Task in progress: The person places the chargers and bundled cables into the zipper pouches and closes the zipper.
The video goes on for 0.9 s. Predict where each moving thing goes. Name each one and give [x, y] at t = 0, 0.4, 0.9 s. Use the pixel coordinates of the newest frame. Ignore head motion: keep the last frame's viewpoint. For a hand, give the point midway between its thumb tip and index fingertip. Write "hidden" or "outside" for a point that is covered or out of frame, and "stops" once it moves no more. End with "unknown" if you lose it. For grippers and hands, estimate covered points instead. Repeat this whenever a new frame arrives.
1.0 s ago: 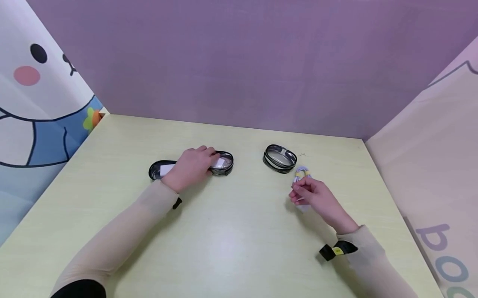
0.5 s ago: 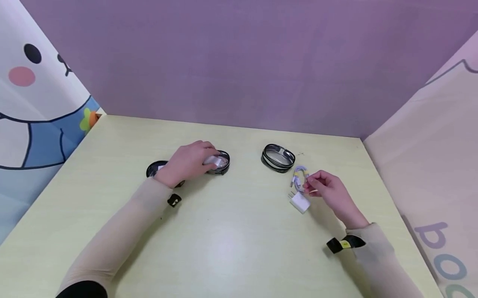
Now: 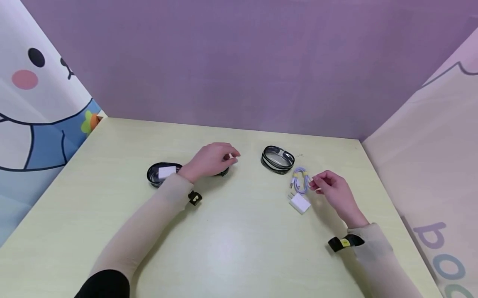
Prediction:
left hand: [236, 159] [255, 155] [268, 154]

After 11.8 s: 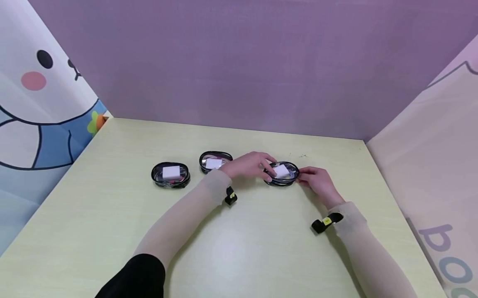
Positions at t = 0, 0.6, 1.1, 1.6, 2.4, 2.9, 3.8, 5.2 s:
clear oval pouch with black zipper: [282, 174] [281, 175] [277, 181] [273, 188] stops
white charger: [281, 171] [279, 173] [276, 178] [272, 186] stops
left hand: [272, 178] [275, 177] [272, 182] [268, 190] stops
right hand: [297, 174] [296, 177] [295, 183] [285, 181] [285, 184] [283, 181] [287, 185] [292, 196]

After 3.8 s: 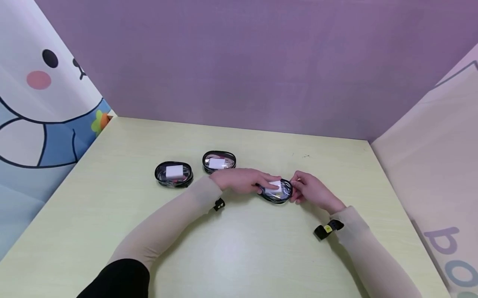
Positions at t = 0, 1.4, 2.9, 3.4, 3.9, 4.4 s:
right hand: [290, 185] [295, 197] [295, 185] [294, 183] [297, 188] [297, 192]

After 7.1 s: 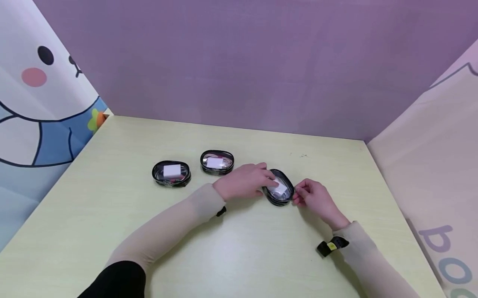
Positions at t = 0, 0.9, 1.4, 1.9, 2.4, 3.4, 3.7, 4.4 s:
right hand: [295, 191] [296, 195] [295, 203] [289, 207] [291, 203] [295, 188] [295, 189] [292, 197]

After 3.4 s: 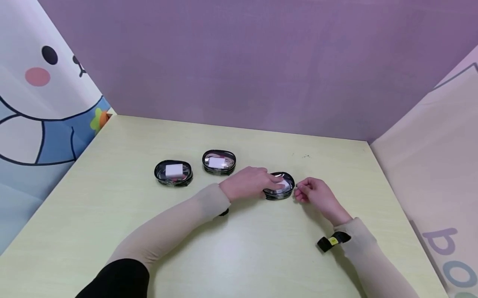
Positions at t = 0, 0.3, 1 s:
right hand: [297, 188] [298, 189] [294, 198]

